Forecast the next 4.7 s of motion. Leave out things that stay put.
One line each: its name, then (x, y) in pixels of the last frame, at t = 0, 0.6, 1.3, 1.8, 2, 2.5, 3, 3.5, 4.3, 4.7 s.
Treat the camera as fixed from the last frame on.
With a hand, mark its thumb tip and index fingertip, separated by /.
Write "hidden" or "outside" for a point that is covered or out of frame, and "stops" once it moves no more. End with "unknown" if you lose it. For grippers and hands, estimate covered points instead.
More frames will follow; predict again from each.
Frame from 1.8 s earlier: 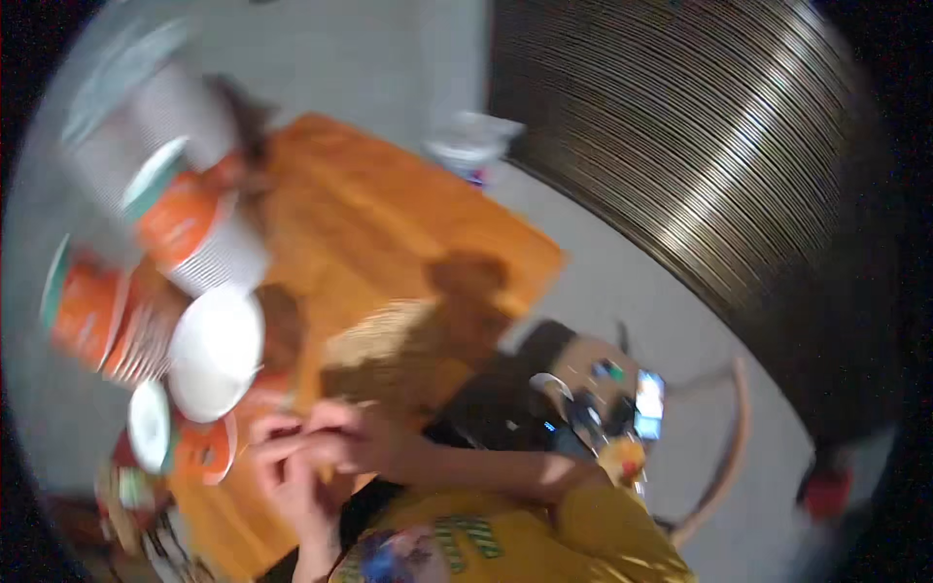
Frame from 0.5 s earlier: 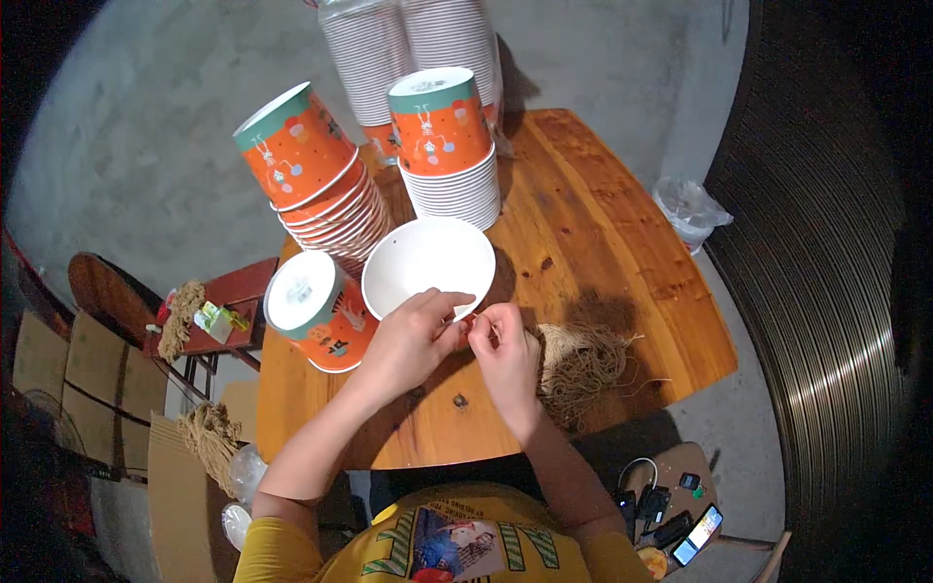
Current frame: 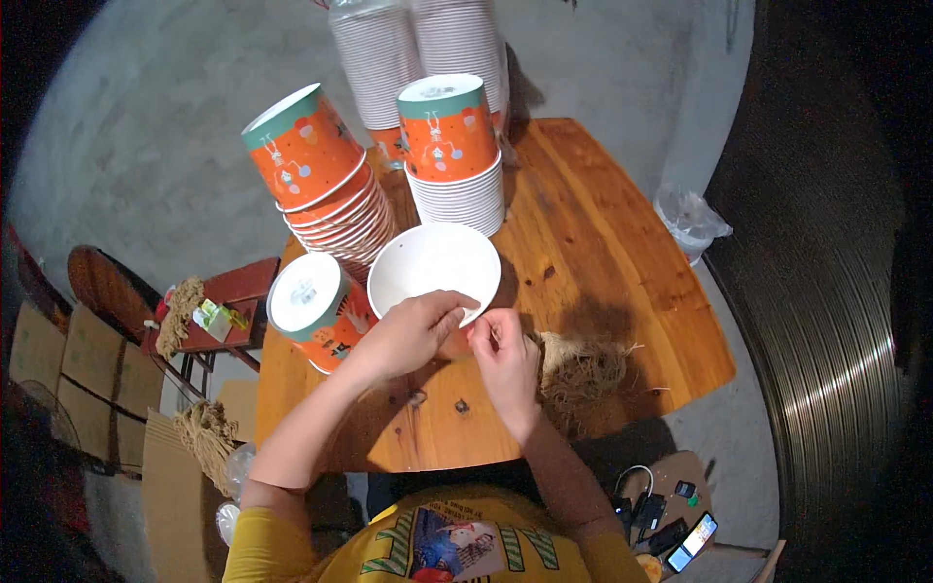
orange paper bucket with white inside: (434, 280) (434, 294) (437, 291) (442, 295) (443, 295) (444, 295) (445, 299) (442, 299) (438, 283) (454, 293)
piece of twine: (472, 322) (468, 311) (473, 297) (496, 299) (498, 301) (498, 306) (484, 318) (499, 312) (521, 299) (511, 288)
left hand: (462, 315)/(468, 304) (464, 282)/(466, 288) (489, 311)/(491, 306) (492, 316)/(490, 319) (495, 315)/(491, 319) (493, 309)/(493, 314) (497, 307)/(499, 305) (487, 319)/(493, 306) (512, 314)/(527, 293) (507, 298)/(516, 268)
right hand: (478, 324)/(488, 320) (487, 330)/(489, 337) (467, 300)/(468, 307) (503, 283)/(509, 291) (505, 309)/(512, 313) (500, 318)/(513, 318) (491, 322)/(499, 332) (515, 306)/(511, 310) (520, 310)/(530, 298) (519, 308)/(518, 302)

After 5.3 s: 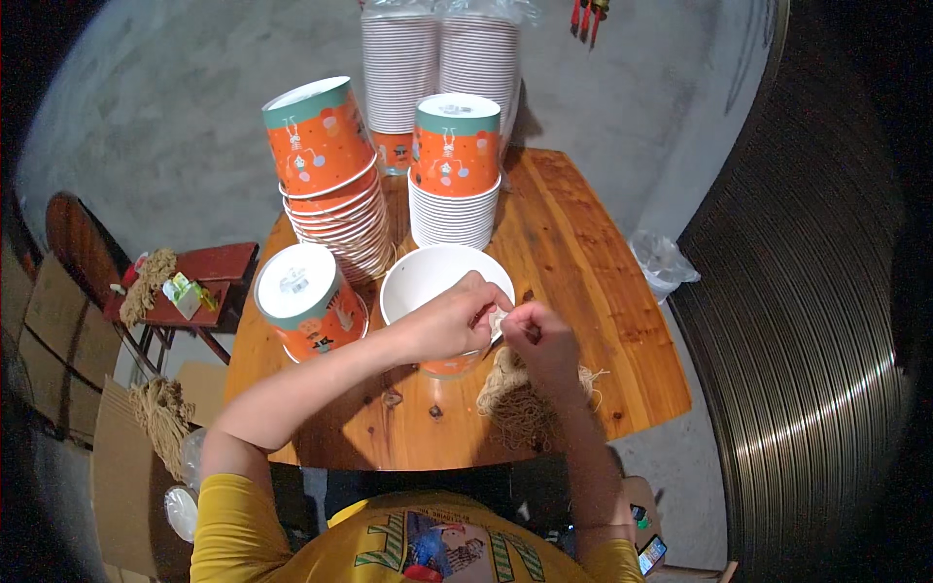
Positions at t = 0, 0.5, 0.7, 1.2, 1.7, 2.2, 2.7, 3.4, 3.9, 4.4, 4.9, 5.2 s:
piece of twine: (497, 318) (493, 322) (495, 324) (492, 325) (499, 320) (497, 311) (502, 309) (505, 334) (500, 334) (499, 341) (492, 337) (466, 327)
left hand: (488, 324)/(505, 309) (487, 325)/(489, 321) (491, 328)/(488, 325) (487, 326)/(483, 320) (493, 330)/(499, 306) (499, 330)/(502, 296) (501, 334)/(506, 299) (493, 328)/(490, 325) (484, 318)/(478, 316) (487, 330)/(483, 325) (461, 362)/(456, 351) (467, 341)/(456, 334)
right hand: (505, 324)/(512, 328) (498, 323)/(506, 331) (500, 323)/(509, 332) (500, 335)/(508, 335) (511, 325)/(514, 330) (512, 336)/(518, 324) (509, 330)/(513, 321) (517, 337)/(518, 340) (510, 350)/(519, 342) (508, 349)/(515, 343) (513, 318)/(512, 317) (480, 317)/(479, 314)

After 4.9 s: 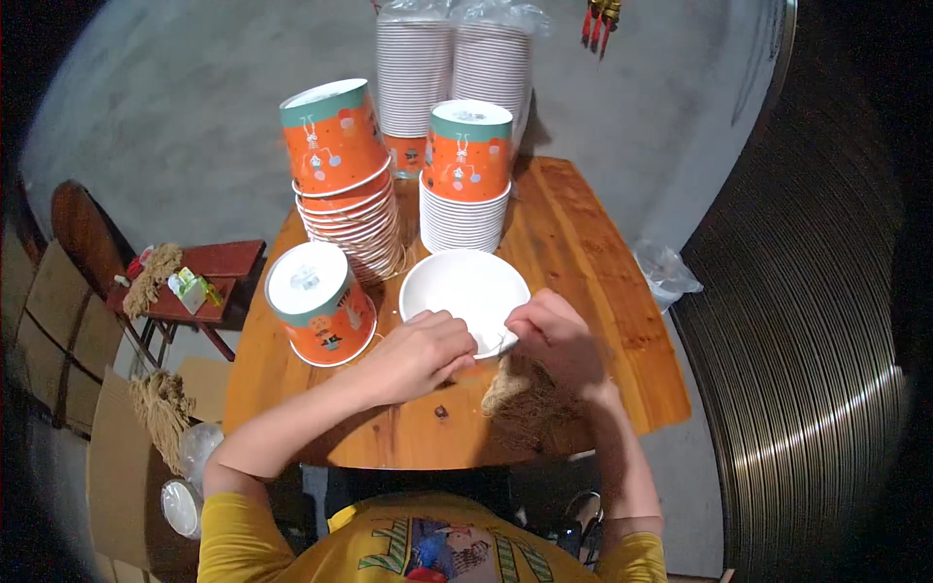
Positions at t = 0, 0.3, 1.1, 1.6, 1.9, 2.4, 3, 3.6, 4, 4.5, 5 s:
orange paper bucket with white inside: (464, 305) (459, 298) (470, 300) (456, 297) (450, 294) (452, 286) (451, 286) (428, 306) (435, 309) stops
piece of twine: (500, 340) (475, 328) (487, 303) (500, 275) (475, 288) (476, 283) (490, 284) (452, 301) (451, 306) (433, 296) (431, 295)
left hand: (470, 363)/(465, 352) (476, 343)/(465, 335) (429, 340)/(436, 323) (409, 278)/(416, 264) (515, 345)/(522, 341) (511, 338)/(501, 338) (491, 328)/(485, 312) (425, 357)/(461, 313) (447, 367)/(472, 328) (481, 339)/(476, 339) (485, 317)/(479, 324)
right hand: (521, 321)/(520, 320) (489, 320)/(488, 317) (507, 293)/(504, 297) (583, 268)/(569, 267) (553, 264)/(533, 258) (541, 323)/(532, 303) (530, 334)/(530, 335) (483, 337)/(487, 335) (482, 347)/(488, 342) (488, 349)/(493, 350) (491, 337)/(493, 331)

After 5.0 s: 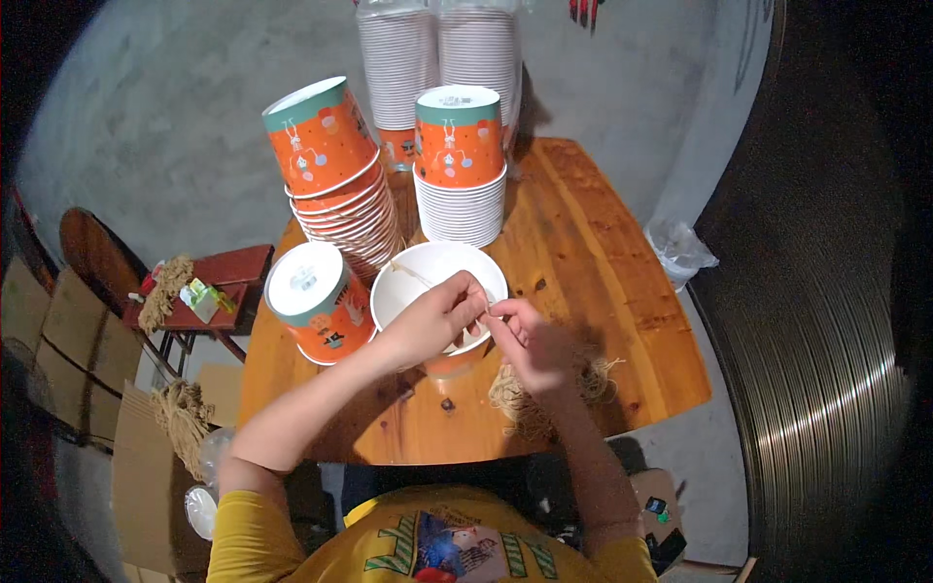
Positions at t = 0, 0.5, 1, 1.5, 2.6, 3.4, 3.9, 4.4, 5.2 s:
orange paper bucket with white inside: (439, 303) (440, 308) (441, 307) (443, 308) (446, 311) (424, 305) (444, 314) (451, 317) (457, 317)
piece of twine: (429, 286) (420, 286) (420, 285) (420, 284) (428, 290) (409, 283) (430, 290) (441, 294) (450, 293)
left hand: (485, 305)/(480, 313) (493, 317)/(490, 310) (498, 305)/(497, 304) (492, 318)/(491, 291) (491, 333)/(489, 327) (491, 327)/(485, 321) (495, 334)/(495, 326) (503, 343)/(505, 340) (508, 337)/(514, 333)
right hand: (493, 325)/(495, 319) (493, 321)/(498, 322) (499, 317)/(502, 319) (504, 315)/(503, 316) (506, 307)/(502, 312) (482, 357)/(486, 343) (510, 348)/(514, 351) (506, 322)/(509, 320) (521, 352)/(532, 347)

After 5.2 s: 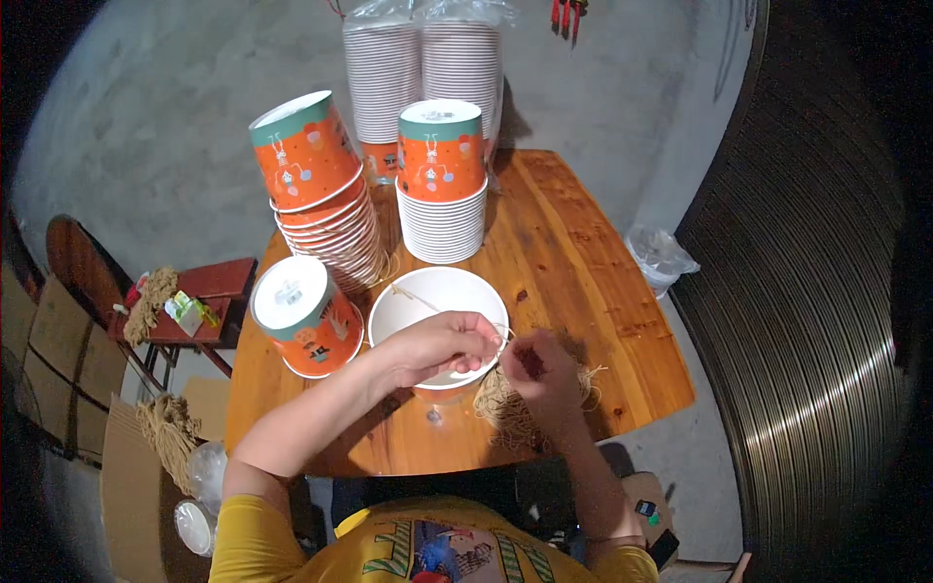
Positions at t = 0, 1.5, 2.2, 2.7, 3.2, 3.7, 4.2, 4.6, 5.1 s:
piece of twine: (432, 306) (426, 302) (426, 302) (428, 302) (457, 304) (466, 312) (464, 316) (440, 312) (446, 310)
left hand: (490, 348)/(495, 343) (486, 332)/(485, 323) (482, 343)/(477, 339) (483, 338)/(479, 325) (485, 341)/(481, 315) (488, 341)/(482, 318) (489, 346)/(484, 323) (493, 351)/(492, 329) (487, 351)/(488, 342)
right hand: (502, 362)/(513, 357) (496, 344)/(505, 340) (494, 344)/(505, 340) (500, 345)/(507, 342) (505, 341)/(509, 341) (503, 358)/(510, 349) (504, 357)/(512, 348) (502, 353)/(510, 353) (511, 345)/(513, 348)

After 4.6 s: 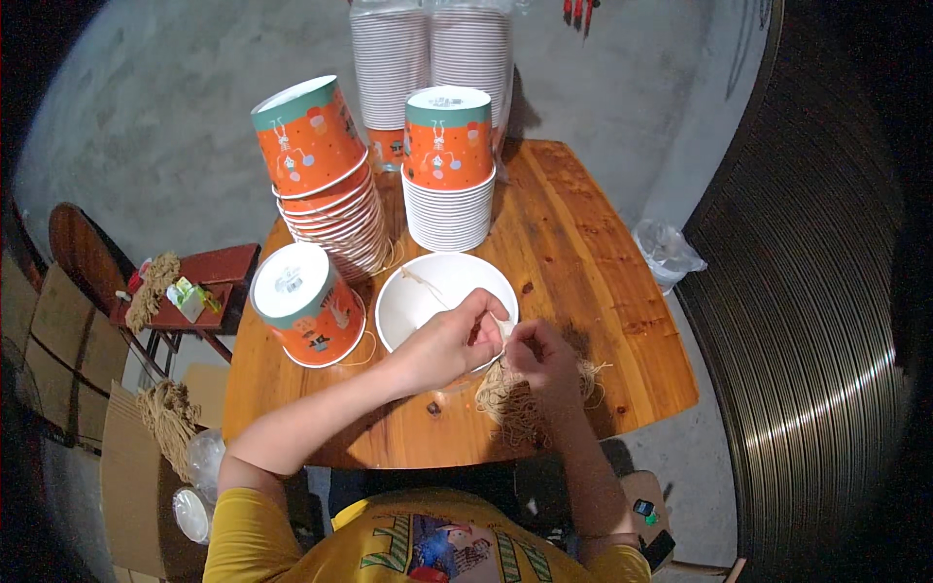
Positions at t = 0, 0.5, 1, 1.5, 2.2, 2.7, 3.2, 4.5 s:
orange paper bucket with white inside: (446, 316) (446, 314) (444, 315) (442, 313) (448, 312) (470, 292) (458, 297) (288, 310)
piece of twine: (443, 303) (449, 301) (448, 299) (466, 299) (458, 310) (483, 278) (490, 283) hidden
left hand: (497, 344)/(496, 322) (490, 344)/(492, 335) (485, 343)/(488, 332) (484, 346)/(485, 336) (490, 365)/(476, 353) (471, 337)/(461, 334) (460, 338)/(458, 333) (226, 305)/(242, 285)
right hand: (505, 346)/(514, 346) (516, 339)/(517, 342) (521, 344)/(524, 341) (533, 327)/(536, 324) (507, 314)/(508, 306) (482, 308)/(479, 298) (518, 297)/(518, 288) (374, 336)/(375, 351)

